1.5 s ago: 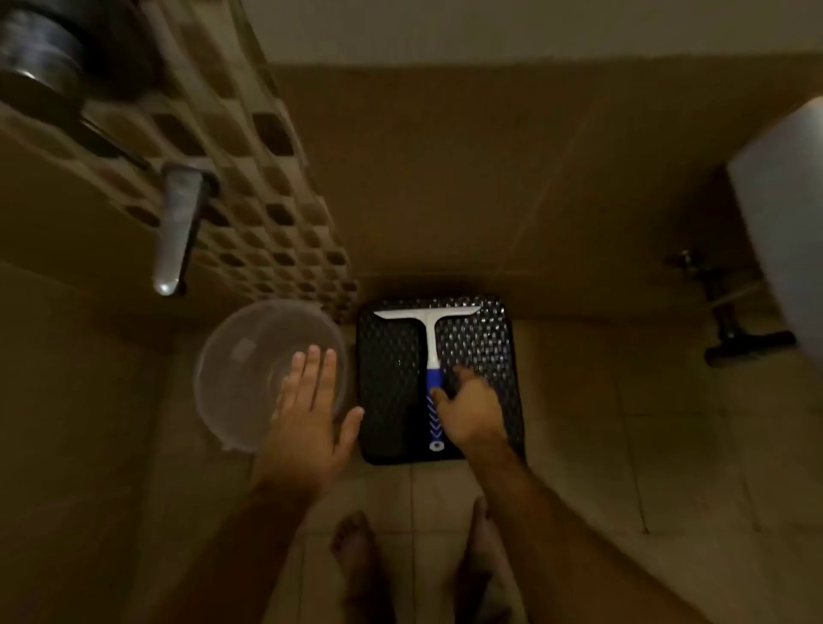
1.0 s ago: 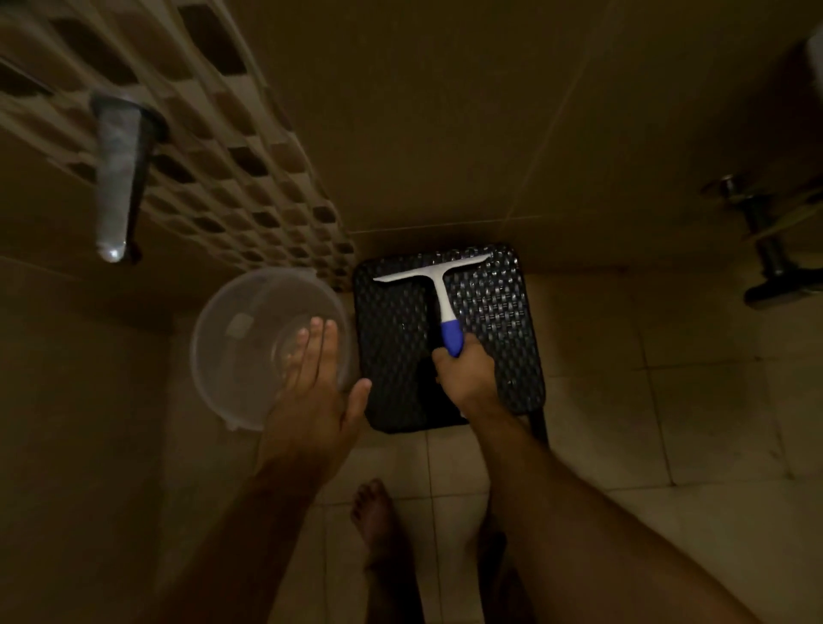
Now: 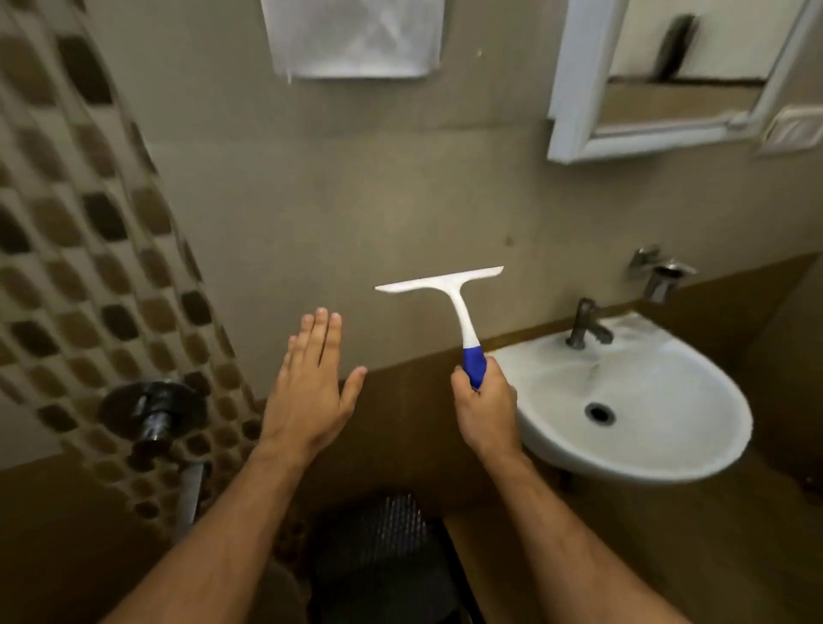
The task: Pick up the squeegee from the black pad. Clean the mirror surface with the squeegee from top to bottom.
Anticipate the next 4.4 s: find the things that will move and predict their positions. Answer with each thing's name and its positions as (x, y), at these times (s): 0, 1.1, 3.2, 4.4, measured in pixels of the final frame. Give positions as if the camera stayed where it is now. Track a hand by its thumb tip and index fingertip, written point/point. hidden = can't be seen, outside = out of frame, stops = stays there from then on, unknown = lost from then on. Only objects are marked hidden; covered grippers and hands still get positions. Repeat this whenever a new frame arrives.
white squeegee with blue handle: (469, 337) outside outside outside
left hand: (359, 366)/(331, 314) outside outside outside
right hand: (456, 369)/(464, 381) outside outside outside

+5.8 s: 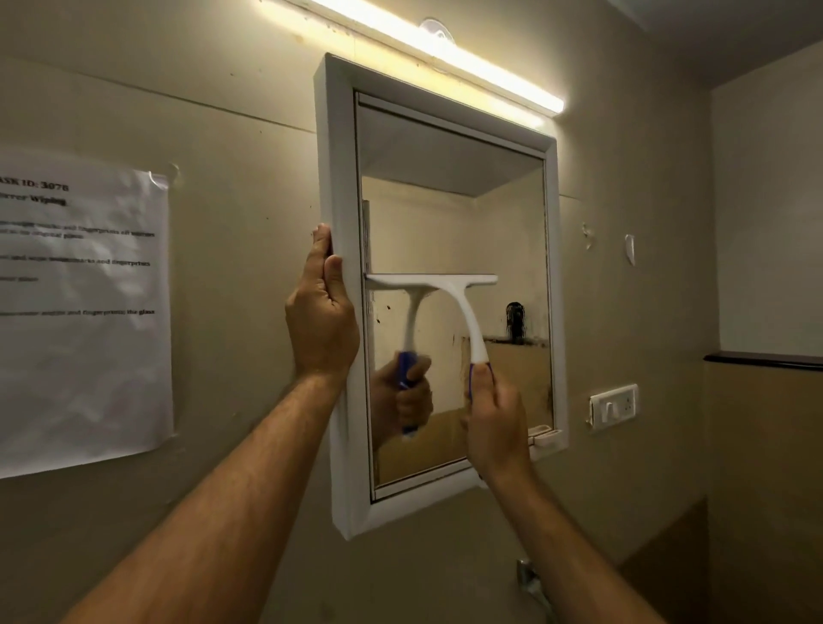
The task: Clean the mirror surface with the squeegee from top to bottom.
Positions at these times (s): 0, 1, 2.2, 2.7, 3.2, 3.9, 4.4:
white squeegee with blue handle: (477, 351) (480, 325) (478, 376) (478, 382) (482, 432) (486, 405) (494, 473)
left hand: (334, 257)/(317, 224) (334, 269)/(318, 236) (334, 274)/(319, 245) (333, 278)/(318, 251) (332, 289)/(318, 263) stops
right hand: (481, 349)/(457, 384) (480, 324)/(459, 366) (478, 387)/(457, 419) (479, 390)/(459, 426) (486, 446)/(466, 478) (488, 414)/(472, 446) (495, 484)/(484, 519)

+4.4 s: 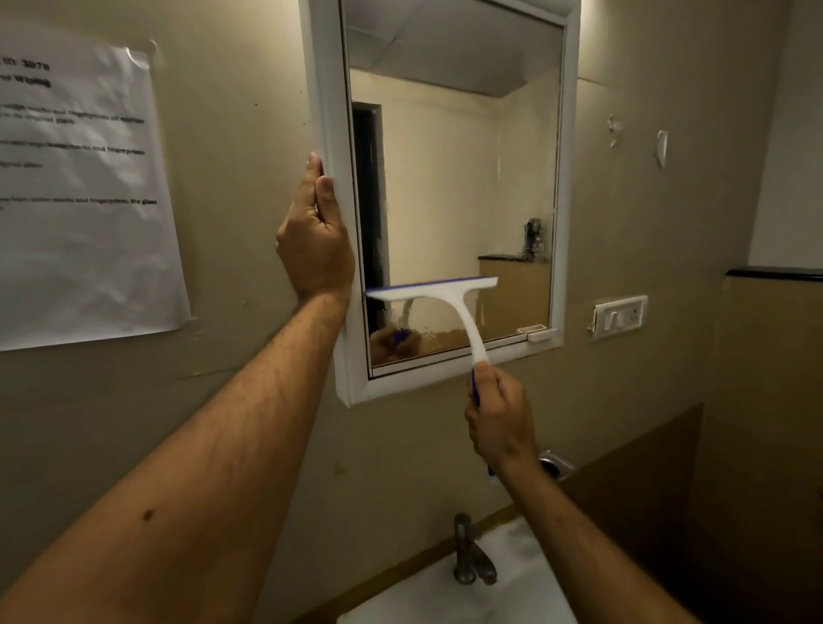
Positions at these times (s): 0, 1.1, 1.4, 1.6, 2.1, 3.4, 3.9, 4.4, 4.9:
white squeegee with blue handle: (478, 352) (481, 400) (483, 361) (481, 401) (488, 397) (487, 360) (491, 131) (483, 99) (461, 97)
left hand: (322, 179)/(307, 154) (321, 186)/(305, 160) (323, 188)/(308, 166) (323, 186)/(308, 164) (323, 187)/(309, 166) (321, 187)/(314, 169) (321, 75)/(312, 95) (318, 84)/(298, 50) (320, 84)/(300, 45)
right hand: (478, 362)/(466, 390) (481, 415)/(471, 441) (481, 372)/(469, 398) (480, 416)/(470, 443) (486, 413)/(476, 441) (488, 369)/(475, 397) (493, 134)/(469, 173) (484, 103)/(462, 140) (467, 105)/(442, 129)

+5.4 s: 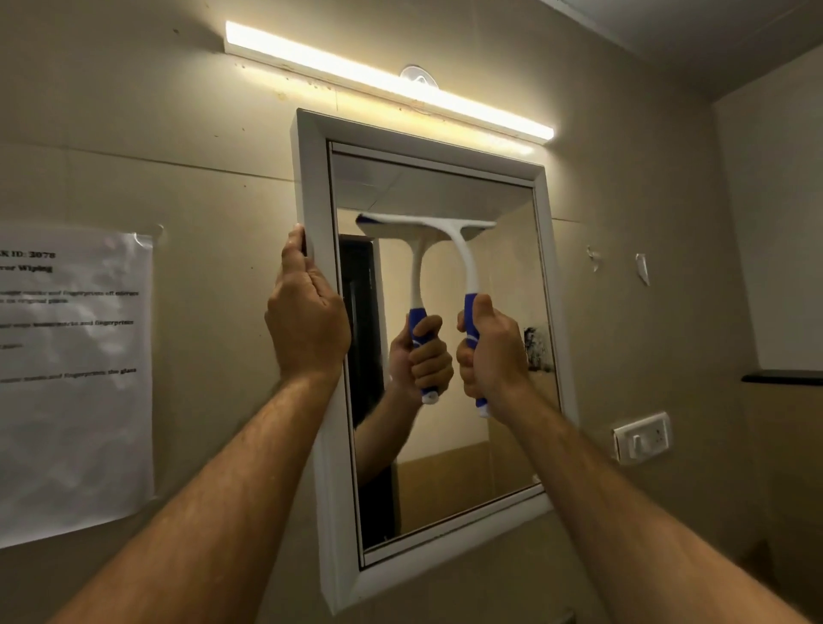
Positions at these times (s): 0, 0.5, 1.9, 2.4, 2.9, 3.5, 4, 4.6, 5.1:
white squeegee with blue handle: (472, 287) (498, 277) (512, 348) (513, 372) (519, 403) (528, 427) (526, 421) (544, 447) (550, 433)
right hand: (482, 291)/(457, 322) (512, 284)/(485, 316) (524, 353)/(499, 384) (522, 380)/(500, 414) (528, 407)/(505, 444) (544, 433)/(516, 465) (543, 427)/(510, 459) (562, 450)/(532, 482) (573, 431)/(540, 476)

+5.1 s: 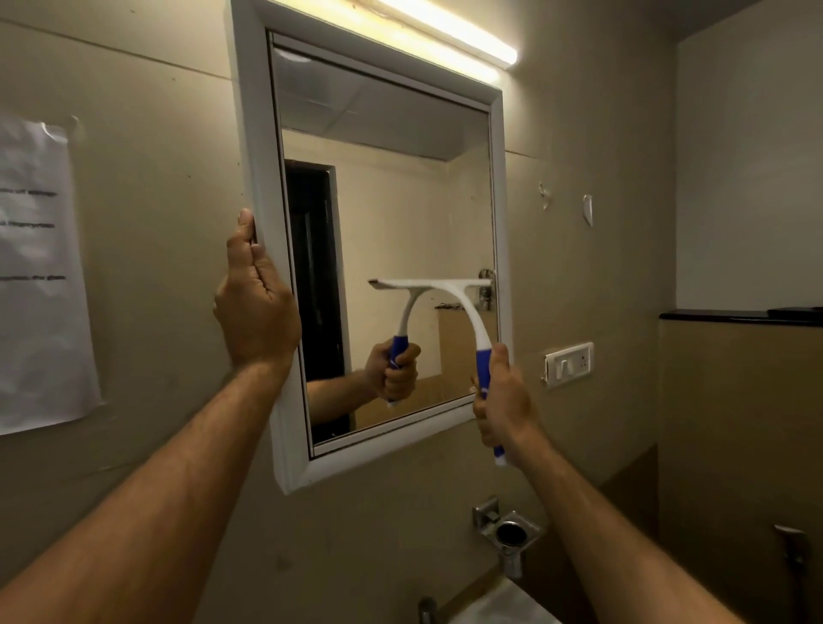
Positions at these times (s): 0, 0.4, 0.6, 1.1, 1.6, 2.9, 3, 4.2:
white squeegee with blue handle: (482, 344) (492, 325) (479, 361) (461, 346) (464, 387) (478, 400) (478, 431) (484, 440)
left hand: (254, 248)/(241, 213) (253, 258)/(242, 225) (254, 273)/(243, 240) (256, 274)/(244, 243) (255, 276)/(245, 245) (255, 285)/(248, 254) (256, 282)/(247, 249) (254, 289)/(242, 258)
right hand: (501, 341)/(471, 380) (510, 321)/(481, 360) (496, 359)/(469, 393) (477, 346)/(451, 380) (480, 389)/(455, 423) (496, 401)/(470, 437) (493, 434)/(468, 468) (499, 440)/(474, 479)

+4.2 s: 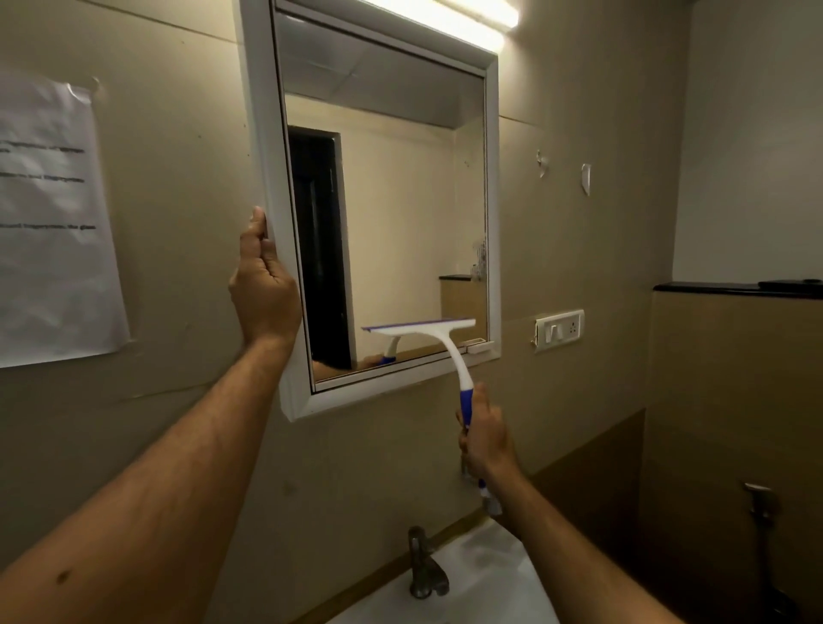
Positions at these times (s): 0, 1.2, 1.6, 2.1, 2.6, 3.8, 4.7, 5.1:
white squeegee with blue handle: (465, 382) (461, 324) (462, 234) (474, 149) (473, 176) (477, 159) (474, 149) (478, 127)
left hand: (261, 239)/(250, 211) (262, 164)/(246, 134) (267, 144)/(250, 121) (295, 123)/(241, 87) (305, 146)/(257, 121) (423, 203)/(443, 197) (424, 199)/(443, 192) (413, 198)/(435, 191)
right hand: (478, 381)/(456, 415) (477, 323)/(453, 354) (473, 246)/(455, 259) (484, 163)/(465, 175) (487, 186)/(472, 192) (492, 167)/(474, 179) (489, 161)/(467, 173) (499, 135)/(475, 153)

